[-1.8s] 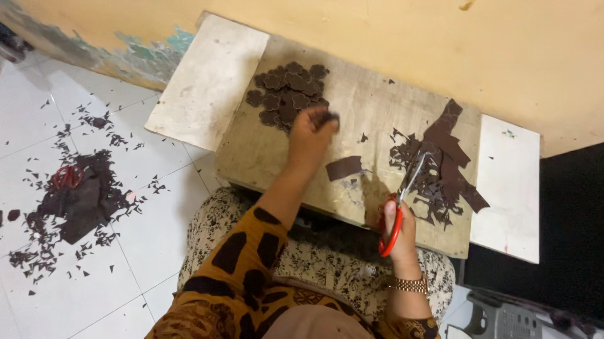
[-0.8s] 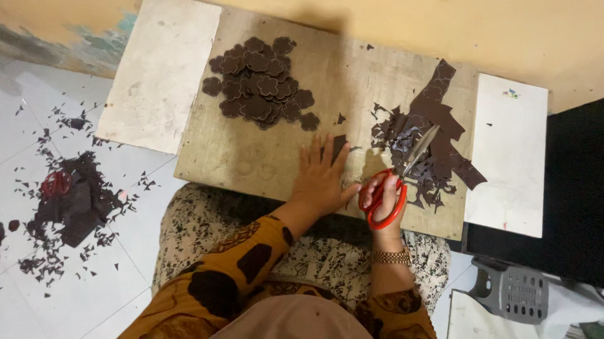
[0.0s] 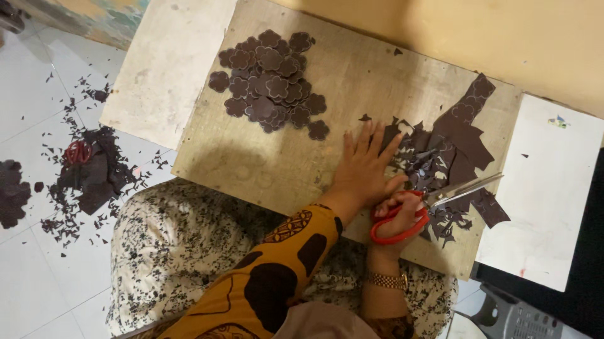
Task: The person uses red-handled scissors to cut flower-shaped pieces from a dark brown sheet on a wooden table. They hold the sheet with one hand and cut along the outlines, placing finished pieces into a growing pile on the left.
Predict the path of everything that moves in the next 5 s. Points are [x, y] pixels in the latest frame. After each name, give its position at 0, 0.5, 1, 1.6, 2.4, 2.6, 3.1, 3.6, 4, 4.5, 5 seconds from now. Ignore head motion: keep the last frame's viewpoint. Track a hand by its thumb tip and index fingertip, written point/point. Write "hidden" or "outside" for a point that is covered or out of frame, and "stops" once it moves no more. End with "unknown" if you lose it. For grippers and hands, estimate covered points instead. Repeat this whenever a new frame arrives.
red-handled scissors: [422, 205] [427, 206] [428, 209] [430, 210] [426, 223] [471, 237] [417, 239] [404, 258] [406, 272] [400, 277] [391, 272]
brown strip with flower outlines: [388, 137] [400, 139] [389, 148] [393, 145] [380, 176] [391, 189] [371, 152] [396, 180] [400, 193] [395, 188] [396, 195]
left hand: [404, 178]/[398, 132] [393, 166]/[402, 138] [362, 238]/[373, 177] [388, 160]/[387, 132] [360, 179]/[368, 181] [372, 196]/[375, 183] [372, 173]/[382, 163] [397, 228]/[404, 205] [407, 242]/[413, 218] [397, 239]/[403, 215] [378, 239]/[386, 202]
right hand: [417, 199]/[401, 199] [422, 199]/[403, 202] [418, 198]/[401, 203] [419, 196]/[399, 203] [408, 215]/[397, 211] [412, 209]/[427, 215] [373, 224]/[380, 233] [367, 266]/[365, 249] [392, 297]/[370, 266] [388, 314]/[371, 279] [378, 302]/[372, 284]

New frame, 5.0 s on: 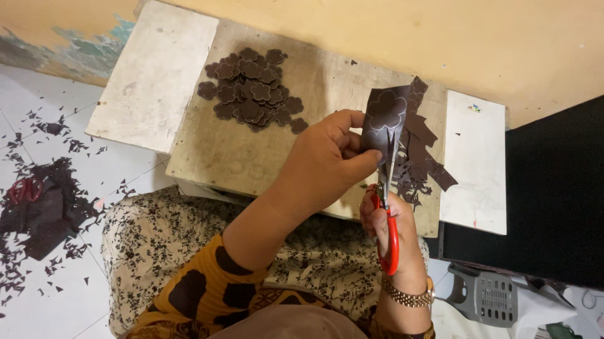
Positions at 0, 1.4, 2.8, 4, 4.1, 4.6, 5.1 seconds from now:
red-handled scissors: [385, 198] [397, 202] [394, 196] [383, 192] [382, 192] stops
brown strip with flower outlines: [384, 122] [381, 140] [374, 138] [393, 127] [394, 127] [389, 125] [390, 123]
left hand: [377, 156]/[377, 132] [391, 169]/[395, 159] [388, 160]/[388, 148] [376, 149]/[370, 155] stops
right hand: [381, 214]/[370, 219] [400, 213]/[369, 210] [394, 203]/[372, 207] [381, 204]/[358, 210] stops

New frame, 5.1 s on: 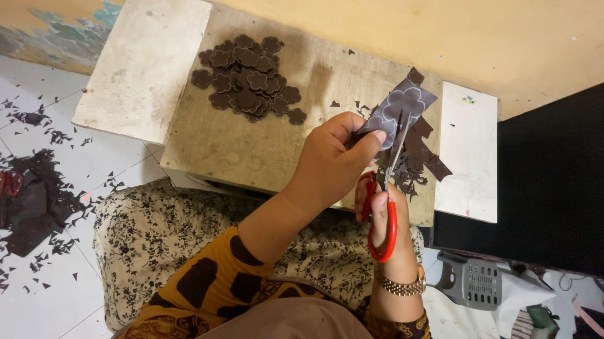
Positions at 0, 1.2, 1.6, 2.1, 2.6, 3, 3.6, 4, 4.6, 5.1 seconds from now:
red-handled scissors: [384, 186] [389, 186] [386, 183] [376, 184] [367, 190] [367, 193] [375, 193] [379, 192] [378, 185] [376, 186]
brown strip with flower outlines: [397, 113] [408, 116] [406, 113] [391, 109] [377, 124] [379, 129] [389, 135] [389, 128] [387, 120] [385, 122]
left hand: [380, 136]/[375, 144] [385, 140]/[384, 141] [385, 136]/[383, 134] [372, 132]/[366, 135] [355, 143]/[347, 144] [357, 147]/[350, 146] [367, 152]/[362, 149] [372, 153]/[372, 149] [377, 147]/[376, 145] [370, 140]/[371, 145]
right hand: [384, 195]/[360, 202] [391, 199]/[366, 200] [389, 194]/[359, 193] [376, 188]/[352, 195] [360, 204]/[352, 209] [358, 205]/[351, 207] [373, 208]/[348, 201] [380, 205]/[350, 188] [375, 194]/[353, 180] [369, 197]/[354, 203]

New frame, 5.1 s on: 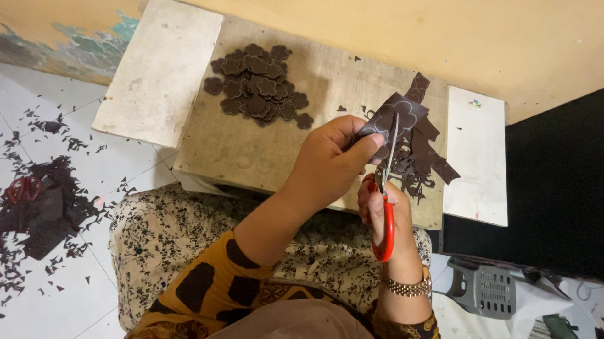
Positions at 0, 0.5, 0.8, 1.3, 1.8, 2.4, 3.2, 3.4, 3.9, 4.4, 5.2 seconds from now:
brown strip with flower outlines: [391, 121] [384, 130] [399, 126] [394, 134] [374, 138] [374, 133] [373, 139] [367, 139] [368, 135] [368, 128] [363, 125]
left hand: [377, 139]/[378, 144] [364, 146]/[361, 149] [383, 145]/[383, 144] [377, 147]/[372, 153] [372, 149]/[367, 153] [382, 146]/[385, 140] [379, 152]/[381, 152] [373, 150]/[376, 147] [376, 146]/[377, 147] [375, 140]/[368, 146] [370, 134]/[367, 133]
right hand: [376, 195]/[362, 203] [368, 200]/[362, 212] [374, 194]/[363, 205] [381, 195]/[366, 206] [376, 201]/[367, 212] [381, 192]/[362, 200] [387, 205]/[364, 212] [378, 208]/[364, 214] [377, 207]/[365, 217] [384, 201]/[363, 208] [383, 197]/[363, 207]

